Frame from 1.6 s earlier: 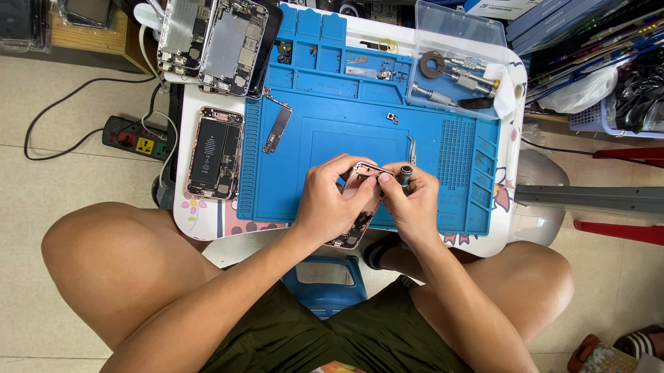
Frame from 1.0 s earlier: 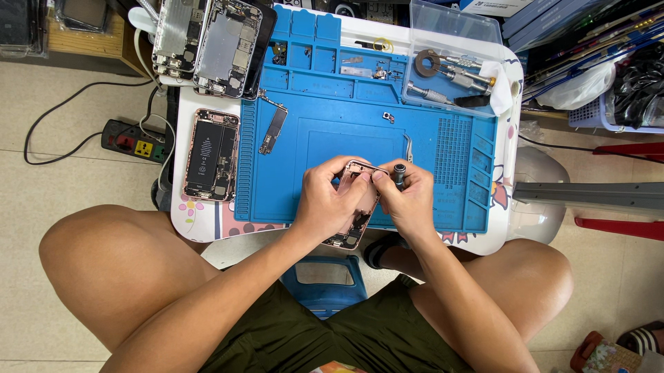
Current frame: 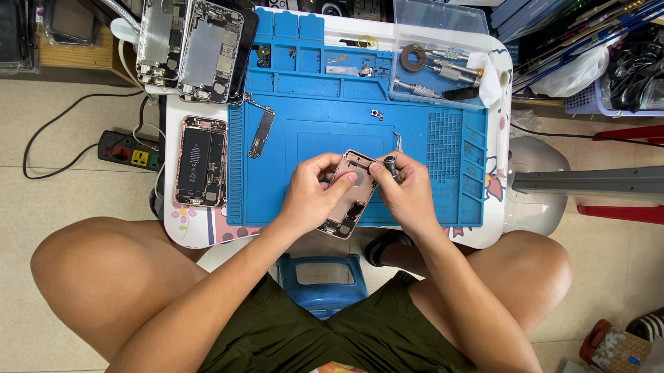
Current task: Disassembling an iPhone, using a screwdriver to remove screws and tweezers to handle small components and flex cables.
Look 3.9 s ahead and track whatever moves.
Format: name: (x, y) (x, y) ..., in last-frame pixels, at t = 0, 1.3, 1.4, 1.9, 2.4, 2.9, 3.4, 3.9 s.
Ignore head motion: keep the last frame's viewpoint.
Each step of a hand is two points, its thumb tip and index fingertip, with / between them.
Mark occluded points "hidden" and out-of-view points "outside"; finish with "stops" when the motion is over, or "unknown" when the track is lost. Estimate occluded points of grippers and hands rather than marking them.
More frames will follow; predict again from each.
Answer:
rose gold iPhone rear housing: (348, 194) (345, 192) (346, 192) (343, 193) (346, 193) (345, 192) (365, 218) (364, 245)
light blue precision screwdriver: (392, 168) (393, 173) (394, 173) (394, 175) (399, 174) (401, 181) (411, 285) (417, 328)
left hand: (353, 178)/(356, 166) (350, 176)/(355, 162) (353, 174)/(356, 159) (361, 179)/(362, 162) (365, 181)/(361, 165) (360, 179)/(360, 170) (366, 237)/(360, 235) (349, 267)/(358, 270)
right hand: (371, 165)/(368, 171) (374, 164)/(369, 163) (375, 164)/(370, 163) (374, 166)/(370, 166) (375, 165)/(371, 164) (376, 169)/(372, 167) (404, 260)/(405, 244) (419, 296)/(414, 287)

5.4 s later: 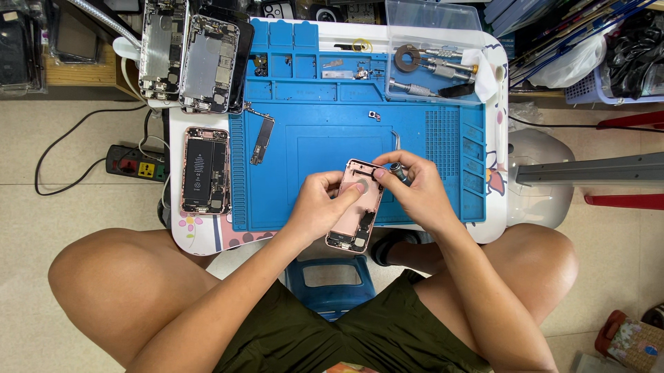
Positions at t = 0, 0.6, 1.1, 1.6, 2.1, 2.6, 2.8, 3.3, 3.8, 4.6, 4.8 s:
rose gold iPhone rear housing: (356, 206) (350, 194) (353, 182) (349, 168) (349, 163) (347, 166) (347, 167) (346, 167) (339, 164) stops
light blue precision screwdriver: (400, 172) (413, 169) (411, 166) (507, 145) (510, 155) (512, 155) (520, 154) (459, 153) (412, 155) (414, 157) (418, 157)
left hand: (365, 188)/(366, 186) (360, 178)/(360, 175) (364, 189)/(342, 145) (352, 191)/(347, 137) (351, 187)/(352, 132) (348, 188)/(352, 143) (348, 188)/(351, 144) (367, 180)/(367, 156) (366, 167)/(368, 161) (367, 169)/(369, 166) (367, 169)/(369, 168)
right hand: (377, 170)/(373, 160) (383, 164)/(376, 161) (380, 165)/(379, 165) (524, 128)/(486, 135) (510, 138)/(492, 155) (511, 139)/(493, 156) (528, 135)/(504, 154) (452, 144)/(450, 148) (410, 148)/(401, 152) (407, 150)/(403, 155) (406, 152)/(402, 155)

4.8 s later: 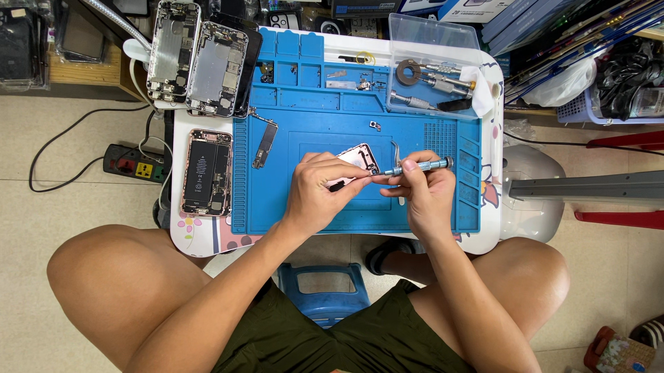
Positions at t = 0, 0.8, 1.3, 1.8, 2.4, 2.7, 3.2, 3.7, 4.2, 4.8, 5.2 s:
rose gold iPhone rear housing: (342, 171) (342, 172) (342, 173) (348, 178) (352, 183) (350, 182) stops
light blue precision screwdriver: (417, 167) (417, 170) (430, 160) (423, 167) (398, 170) (392, 168) (391, 167) (390, 167) (390, 167) (378, 166) (375, 161)
left hand: (368, 177)/(370, 175) (365, 184)/(366, 173) (339, 196)/(339, 156) (341, 194)/(357, 162) (350, 190)/(358, 173) (349, 185)/(360, 171) (350, 182)/(360, 170) (350, 183)/(359, 171) (350, 183)/(360, 171) (349, 183)/(355, 174) (347, 184)/(353, 173)
right hand: (406, 161)/(402, 165) (399, 166)/(398, 169) (435, 152)/(418, 157) (433, 153)/(420, 163) (380, 161)/(385, 170) (375, 159)/(381, 170) (373, 159)/(379, 170) (372, 159)/(379, 169) (371, 160)/(378, 170) (368, 163)/(366, 162) (362, 158)/(359, 157)

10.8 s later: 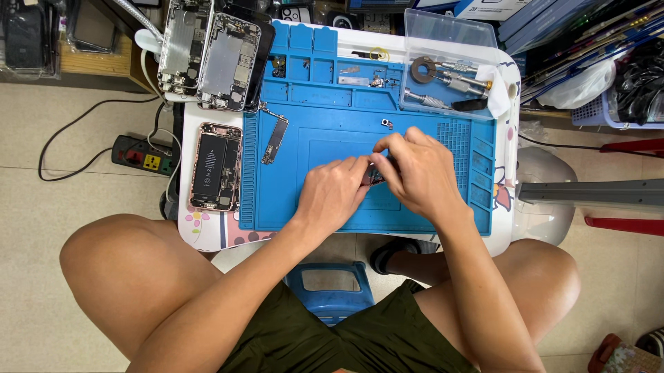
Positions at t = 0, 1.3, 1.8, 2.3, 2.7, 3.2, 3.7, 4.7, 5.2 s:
rose gold iPhone rear housing: (361, 176) (359, 177) (363, 177) (360, 172) (360, 168) (365, 180) (362, 186) (367, 195) (357, 199)
light blue precision screwdriver: (386, 159) (388, 153) (413, 155) (500, 133) (509, 126) (492, 116) (456, 95) (450, 97) (450, 97)
left hand: (362, 186)/(364, 168) (362, 185)/(365, 167) (365, 182)/(368, 165) (365, 182)/(368, 158) (366, 183)/(364, 159) (381, 176)/(367, 167) (374, 174)/(365, 169) (369, 173)/(360, 157) (364, 169)/(357, 160)
right hand: (378, 153)/(379, 154) (378, 150)/(381, 150) (402, 154)/(398, 153) (509, 138)/(513, 148) (514, 138)/(520, 146) (491, 120)/(501, 123) (465, 100)/(461, 93) (380, 167)/(378, 163) (373, 173)/(371, 168)

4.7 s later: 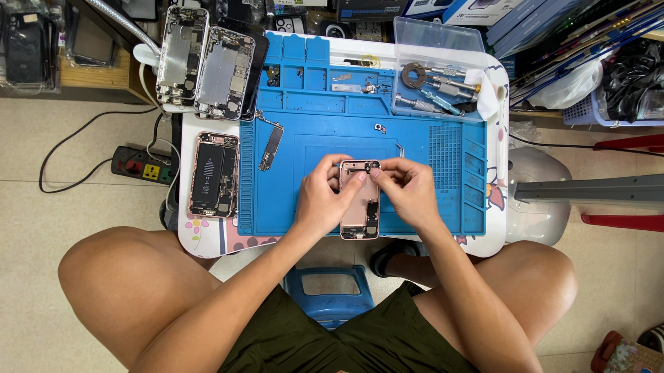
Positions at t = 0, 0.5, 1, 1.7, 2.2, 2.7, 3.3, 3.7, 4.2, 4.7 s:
logic board with flex cable: (272, 145) (272, 145) (272, 145) (272, 145) (271, 145) (264, 135) (362, 177) (394, 169) (366, 186) (360, 189)
left hand: (361, 178)/(352, 162) (356, 174)/(350, 165) (355, 177)/(348, 169) (275, 170)/(255, 155) (269, 168)/(259, 162) (259, 164)/(256, 165) (340, 192)/(341, 192) (354, 209)/(351, 197) (348, 210)/(348, 202) (347, 209)/(348, 201)
right hand: (373, 171)/(370, 168) (366, 177)/(364, 173) (364, 178)/(363, 174) (366, 164)/(372, 158) (365, 162)/(374, 154) (380, 160)/(386, 153) (376, 174)/(378, 162) (409, 149)/(403, 145) (375, 164)/(369, 159) (365, 166)/(359, 162)

